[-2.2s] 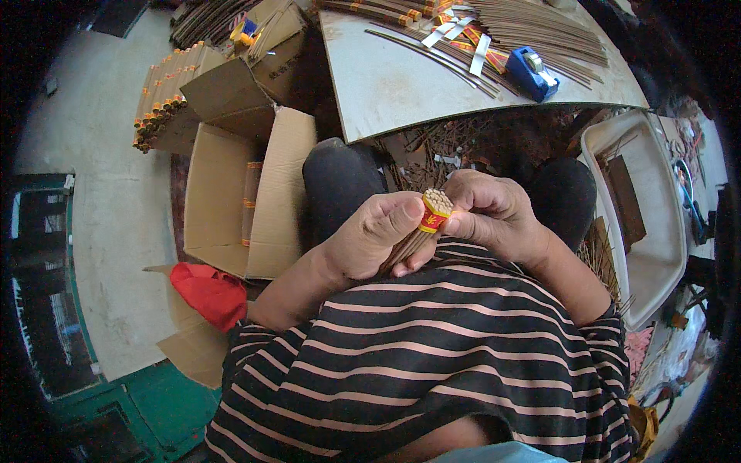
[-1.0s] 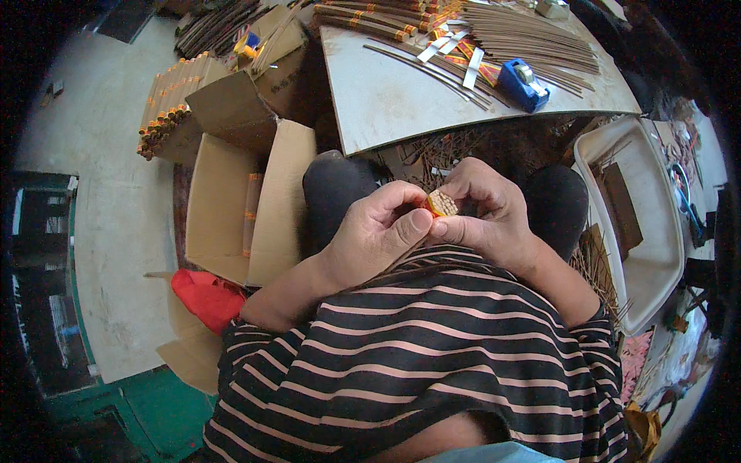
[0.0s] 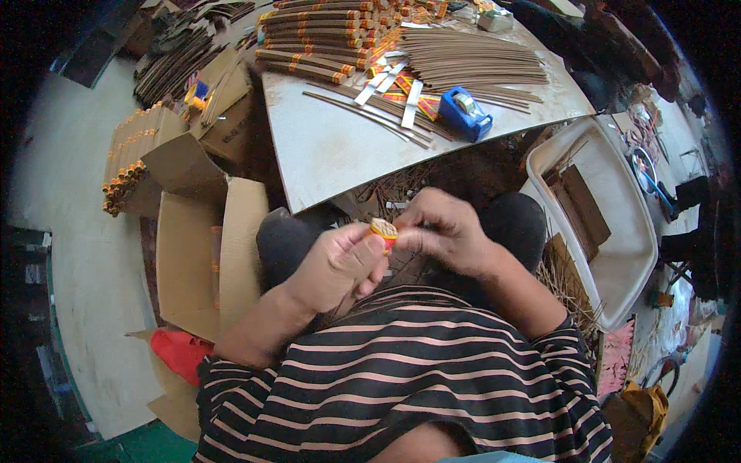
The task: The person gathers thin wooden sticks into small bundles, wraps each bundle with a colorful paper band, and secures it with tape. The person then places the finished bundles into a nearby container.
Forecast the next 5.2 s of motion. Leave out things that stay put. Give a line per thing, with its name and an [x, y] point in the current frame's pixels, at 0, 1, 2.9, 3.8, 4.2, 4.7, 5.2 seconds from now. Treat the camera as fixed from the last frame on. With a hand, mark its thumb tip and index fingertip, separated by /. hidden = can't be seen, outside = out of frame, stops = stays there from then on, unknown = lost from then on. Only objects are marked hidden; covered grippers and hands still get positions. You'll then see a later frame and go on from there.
bundle of thin brown sticks: [361, 272] [418, 161] [346, 270] [369, 272] [379, 276] [374, 273] [372, 276]
red and yellow paper band: [383, 238] [457, 80] [426, 150] [413, 181] [427, 194] [421, 191] [426, 183]
left hand: [378, 233]/[389, 251] [459, 77]/[457, 93] [415, 146]/[429, 176] [389, 163]/[436, 176] [398, 173]/[437, 211] [391, 174]/[430, 211] [400, 170]/[428, 202]
right hand: [406, 234]/[412, 218] [483, 119]/[485, 124] [433, 164]/[451, 168] [416, 196]/[433, 141] [455, 200]/[401, 171] [423, 194]/[396, 152] [434, 182]/[409, 161]

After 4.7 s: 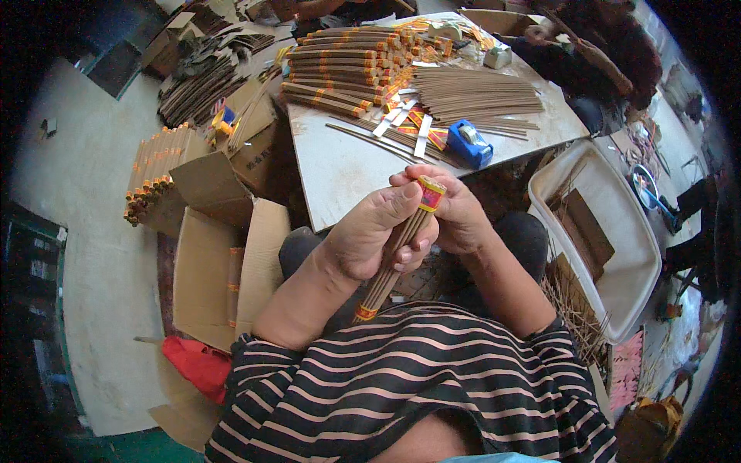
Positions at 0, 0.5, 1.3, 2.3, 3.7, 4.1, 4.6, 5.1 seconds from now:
bundle of thin brown sticks: [391, 264] [390, 266] [396, 264] [307, 138] hidden hidden hidden hidden
bundle of thin brown sticks: hidden hidden hidden hidden [355, 195] [374, 199] [385, 199] [337, 113]
red and yellow paper band: [430, 196] [433, 188] [443, 193] [224, 108] hidden hidden hidden hidden
left hand: [406, 179]/[437, 209] [413, 178]/[435, 203] [421, 176]/[441, 204] [250, 97]/[268, 100] [300, 94]/[308, 116] [330, 93]/[329, 118] [380, 131]/[372, 133] [369, 100]/[354, 123]
right hand: [431, 200]/[409, 168] [439, 186]/[419, 173] [439, 150]/[425, 172] [389, 205]/[378, 206] [341, 212]/[360, 215] [359, 219]/[370, 214] [364, 216]/[367, 199] [331, 169]/[335, 151]

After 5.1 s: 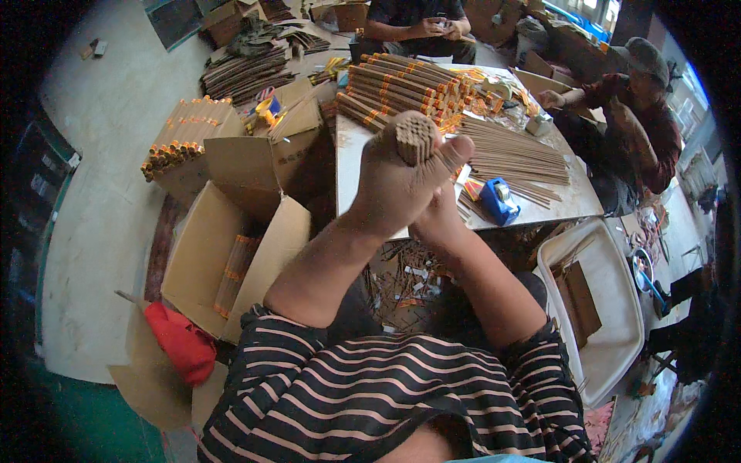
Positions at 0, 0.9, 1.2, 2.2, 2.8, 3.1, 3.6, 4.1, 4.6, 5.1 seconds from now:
bundle of thin brown sticks: [417, 145] [440, 212] [354, 334] [369, 292] [357, 284] [348, 289] [355, 311] [356, 335] [381, 311] [388, 307]
red and yellow paper band: hidden hidden hidden [450, 189] [430, 241] [416, 276] [402, 287] [403, 278] [405, 278] [409, 277]
left hand: [460, 147]/[434, 160] [448, 228]/[441, 203] [437, 289]/[440, 287] [389, 258]/[396, 280] [375, 245]/[384, 265] [359, 240]/[380, 249] [375, 259]/[392, 279] [397, 280]/[408, 277] [395, 277]/[413, 275] [398, 275]/[411, 295]
right hand: [389, 193]/[396, 177] [424, 209]/[436, 194] [432, 256]/[435, 258] [457, 196]/[445, 186] [445, 187]/[448, 184] [407, 260]/[412, 261] [401, 268]/[391, 283] [410, 286]/[414, 291] [408, 284]/[411, 291] [411, 287]/[418, 295]

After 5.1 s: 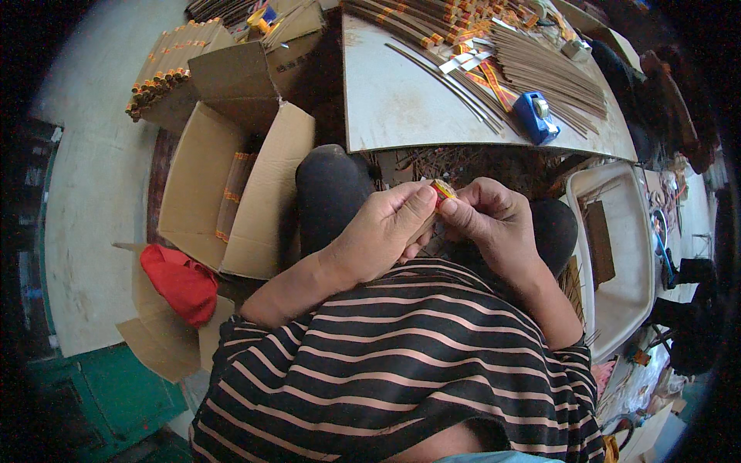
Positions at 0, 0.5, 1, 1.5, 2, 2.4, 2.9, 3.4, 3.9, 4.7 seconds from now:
bundle of thin brown sticks: [415, 229] [436, 201] [455, 208] [464, 229] [448, 252] [435, 261] [431, 258] [441, 204] [428, 243] [409, 241]
red and yellow paper band: [442, 192] [447, 189] [463, 203] [464, 215] [468, 232] [481, 248] [481, 254] [457, 206] [470, 233] [452, 187]
left hand: [429, 188]/[443, 215] [437, 190]/[446, 184] [456, 209]/[457, 186] [462, 227]/[439, 175] [471, 239]/[450, 185] [454, 223]/[459, 197] [457, 219]/[475, 219] [444, 195]/[442, 192] [445, 196]/[452, 202] [437, 176]/[446, 190]
right hand: [445, 205]/[451, 215] [449, 205]/[474, 204] [464, 215]/[455, 204] [470, 241]/[460, 219] [478, 246]/[467, 225] [483, 250]/[465, 230] [487, 253]/[479, 240] [446, 223]/[462, 213] [469, 191]/[475, 192] [452, 203]/[461, 198]

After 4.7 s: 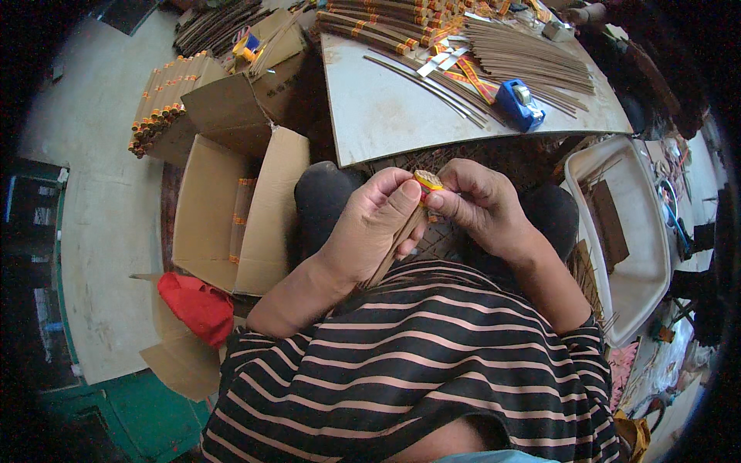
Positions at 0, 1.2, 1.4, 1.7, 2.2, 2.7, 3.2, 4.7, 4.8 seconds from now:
bundle of thin brown sticks: [394, 245] [390, 267] [390, 242] [394, 241] [394, 241] [393, 246] [410, 243] [451, 136] [454, 135]
red and yellow paper band: [428, 188] [453, 245] [443, 195] [442, 174] [434, 176] [437, 186] [446, 180] [501, 75] [503, 73]
left hand: [410, 180]/[424, 192] [440, 200]/[462, 229] [413, 163]/[435, 188] [421, 165]/[434, 183] [410, 159]/[436, 184] [413, 165]/[445, 194] [428, 179]/[448, 188] [495, 66]/[498, 81] [500, 65]/[503, 80]
right hand: [429, 203]/[441, 198] [448, 166]/[439, 152] [485, 163]/[472, 161] [435, 189]/[446, 185] [439, 188]/[447, 186] [441, 199]/[444, 179] [442, 197]/[454, 185] [528, 110]/[533, 119] [528, 111]/[533, 120]

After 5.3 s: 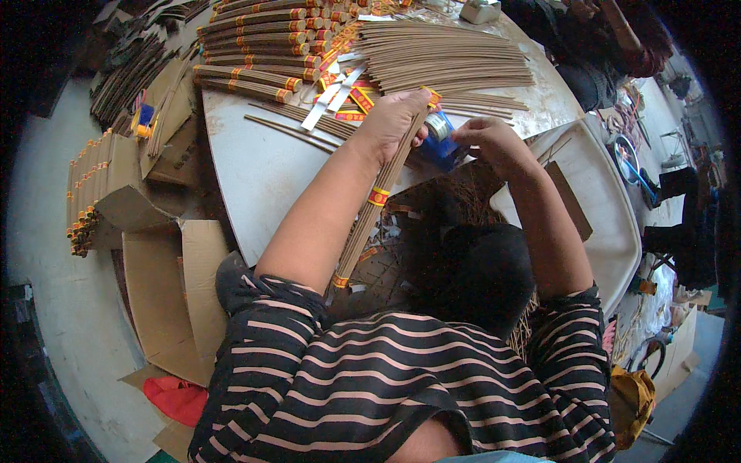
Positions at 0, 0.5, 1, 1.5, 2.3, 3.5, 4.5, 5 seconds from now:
bundle of thin brown sticks: [381, 191] [382, 191] [346, 228] [313, 347] [321, 370] [338, 392] [326, 391] [183, 362]
red and yellow paper band: [432, 98] [427, 95] [422, 115] [399, 232] [384, 276] [390, 326] [371, 324] [33, 296]
left hand: [426, 89]/[433, 103] [422, 88]/[430, 100] [416, 106]/[425, 127] [386, 225]/[397, 240] [362, 284]/[388, 299] [351, 354]/[414, 251] [329, 321]/[388, 262] [47, 322]/[59, 241]
right hand: [453, 133]/[458, 139] [464, 159]/[463, 164] [483, 169]/[483, 173] [413, 246]/[422, 239] [387, 287]/[409, 266] [409, 332]/[370, 296] [394, 347]/[359, 300] [445, 224]/[425, 210]

